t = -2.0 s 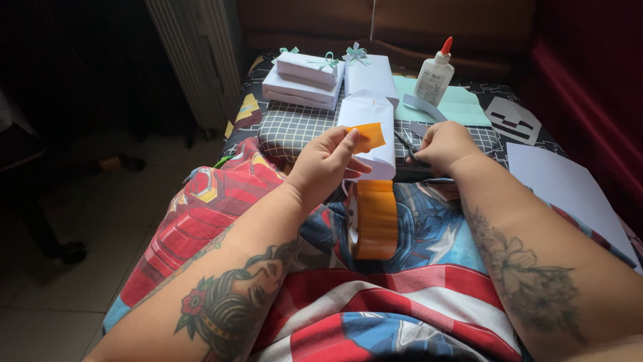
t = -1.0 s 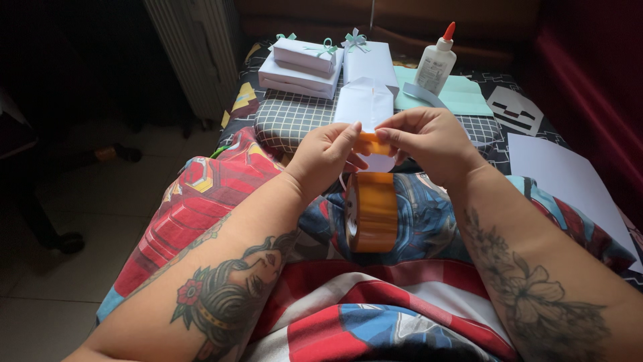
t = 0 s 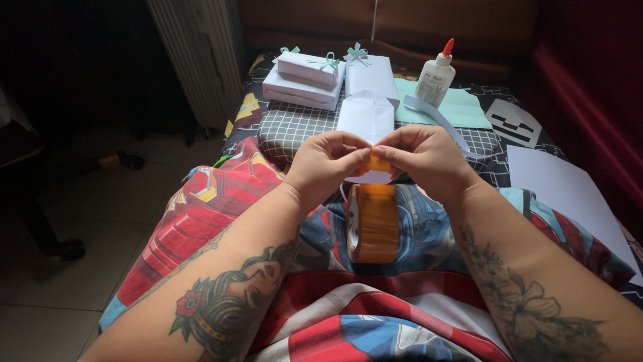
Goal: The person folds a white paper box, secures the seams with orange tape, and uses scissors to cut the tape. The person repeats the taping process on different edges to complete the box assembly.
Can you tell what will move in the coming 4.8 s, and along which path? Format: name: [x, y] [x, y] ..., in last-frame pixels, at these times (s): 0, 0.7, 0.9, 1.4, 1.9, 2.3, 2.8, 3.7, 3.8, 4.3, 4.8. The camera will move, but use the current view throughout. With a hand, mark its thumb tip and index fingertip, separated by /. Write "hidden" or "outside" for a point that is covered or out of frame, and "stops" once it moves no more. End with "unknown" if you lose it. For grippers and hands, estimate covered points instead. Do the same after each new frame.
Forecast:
left hand: [367, 152]/[371, 149] [354, 149]/[355, 122] [351, 149]/[351, 126] [353, 150]/[347, 132] [358, 141]/[342, 107] [365, 147]/[348, 107] [362, 145]/[327, 99] [355, 146]/[328, 127] [353, 145]/[328, 127] [355, 151]/[317, 104] [364, 152]/[327, 92]
right hand: [379, 150]/[375, 150] [375, 158]/[375, 152] [373, 162]/[372, 156] [369, 167]/[369, 161] [385, 147]/[379, 126] [385, 145]/[382, 129] [385, 149]/[378, 133] [374, 160]/[366, 138] [373, 160]/[365, 140] [378, 163]/[385, 115] [385, 148]/[382, 127]

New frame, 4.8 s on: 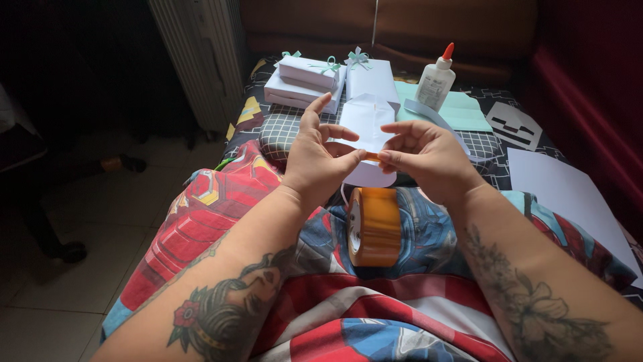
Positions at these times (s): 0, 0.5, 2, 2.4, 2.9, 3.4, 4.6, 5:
black-handled scissors: hidden hidden hidden hidden [411, 158] [422, 163] [407, 176] [405, 177]
piece of orange tape: [372, 157] [372, 162] [377, 157] [374, 161] [337, 137] [340, 143] [357, 156] [358, 156]
left hand: [364, 156]/[327, 96] [347, 138]/[322, 106] [373, 160]/[368, 126] [370, 168]/[373, 159] [338, 137]/[344, 127] [339, 144]/[351, 133] [361, 170]/[372, 147] [362, 171]/[371, 147]
right hand: [385, 152]/[382, 131] [387, 157]/[382, 132] [387, 156]/[383, 154] [385, 167]/[378, 161] [416, 167]/[424, 162] [437, 169]/[436, 169] [422, 186]/[419, 193] [420, 183]/[421, 194]

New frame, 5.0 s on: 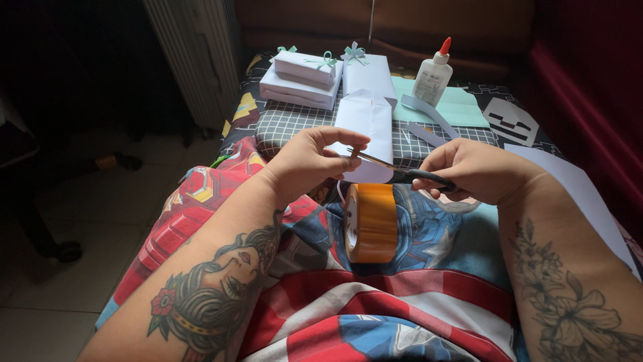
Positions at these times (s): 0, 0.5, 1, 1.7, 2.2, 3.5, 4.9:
white folded paper box: [366, 127] [366, 127] [366, 127] [366, 127] [366, 127] [366, 127] [365, 92]
black-handled scissors: [404, 173] [402, 175] [401, 175] [441, 150] [417, 139] hidden hidden
piece of orange tape: [356, 152] [355, 152] [356, 153] [351, 156] [357, 160] [413, 115] [460, 58]
piece of orange tape: hidden hidden hidden [346, 132] [357, 130] hidden [316, 75]
left hand: [360, 166]/[369, 143] [361, 166]/[370, 143] [362, 167]/[371, 144] [354, 161]/[357, 122] [360, 169]/[347, 106] [324, 98]/[325, 94] [348, 112]/[322, 62]
right hand: [419, 179]/[420, 190] [417, 183]/[417, 191] [417, 182]/[414, 190] [433, 157]/[441, 159] [421, 138]/[427, 138] [409, 120]/[412, 113] [377, 147]/[467, 77]

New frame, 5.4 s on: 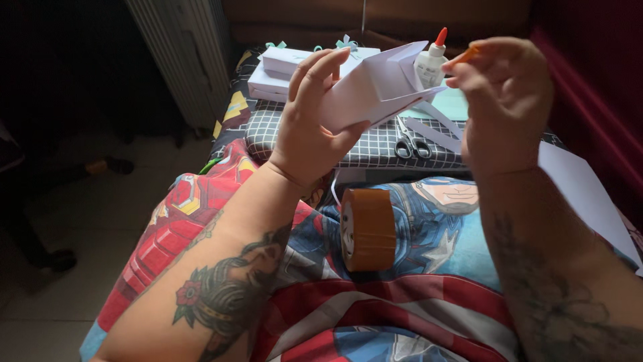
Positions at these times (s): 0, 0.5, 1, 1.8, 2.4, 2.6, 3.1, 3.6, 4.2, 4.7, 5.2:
white folded paper box: [374, 88] [377, 108] [388, 100] [378, 105] [368, 103] [368, 101] [367, 96] [384, 87] [403, 85] stops
piece of orange tape: [466, 55] [441, 68] [471, 37] [426, 87] [416, 95] [417, 91] [417, 81] [419, 68] [447, 75] [443, 80] [439, 86]
left hand: [366, 122]/[344, 58] [369, 130]/[374, 72] [371, 134]/[368, 70] [363, 124]/[388, 80] [369, 124]/[400, 88] [369, 124]/[398, 91] [367, 126]/[395, 92] [369, 124]/[370, 78] [385, 122]/[346, 64] stops
right hand: [464, 70]/[483, 47] [421, 114]/[445, 60] [445, 96]/[482, 30] [443, 93]/[430, 84] [428, 97]/[410, 93] [421, 94]/[405, 87] [452, 118]/[436, 86] [463, 72]/[450, 62] [549, 72]/[456, 70] [512, 97]/[445, 88] [479, 110]/[474, 76]

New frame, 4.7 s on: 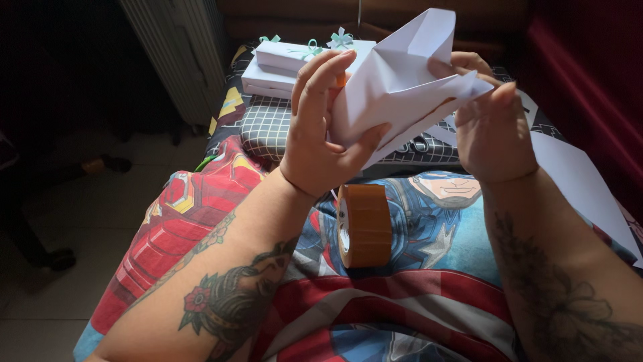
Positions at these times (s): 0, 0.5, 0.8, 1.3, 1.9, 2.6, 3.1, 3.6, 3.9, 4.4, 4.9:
white folded paper box: [400, 88] [402, 83] [386, 85] [389, 105] [390, 106] [392, 85] [398, 88] [423, 108] [420, 105] [376, 100] [369, 115]
piece of orange tape: [443, 73] [439, 78] [436, 81] [431, 96] [434, 98] hidden hidden hidden hidden hidden hidden
piece of orange tape: [342, 79] [340, 76] hidden hidden hidden [338, 83] [343, 87] hidden hidden hidden [382, 79]
left hand: [383, 122]/[346, 60] [380, 120]/[342, 58] [377, 116]/[361, 68] [375, 134]/[392, 93] [377, 134]/[391, 91] [376, 119]/[346, 65] [381, 124]/[351, 70] [398, 144]/[394, 91] [396, 142]/[394, 89] [373, 127]/[379, 70] [373, 136]/[392, 81]
right hand: [514, 89]/[445, 81] [479, 104]/[475, 68] [478, 106]/[484, 67] [446, 108]/[453, 76] [447, 103]/[447, 101] [457, 109]/[465, 97] [479, 105]/[477, 96] [475, 103]/[418, 98] [475, 76]/[430, 97] [412, 90]/[421, 79] [386, 95]/[403, 51]

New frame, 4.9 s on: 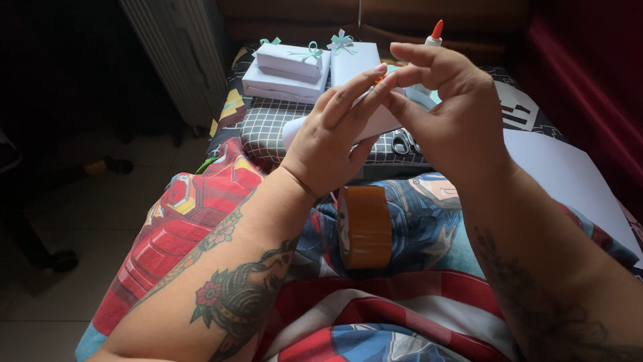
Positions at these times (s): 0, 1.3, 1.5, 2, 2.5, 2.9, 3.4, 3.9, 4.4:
piece of orange tape: [379, 80] [414, 81] [419, 81] [415, 86] [454, 57] [444, 52] [423, 85] hidden hidden
left hand: [371, 137]/[388, 82] [363, 128]/[382, 79] stops
right hand: [383, 95]/[399, 54] [411, 99]/[407, 94] [417, 96]/[412, 95] [430, 83]/[422, 82] [429, 94]/[455, 38] [416, 105]/[453, 36] [422, 105]/[437, 57] [423, 113]/[432, 76] [423, 113]/[431, 73]

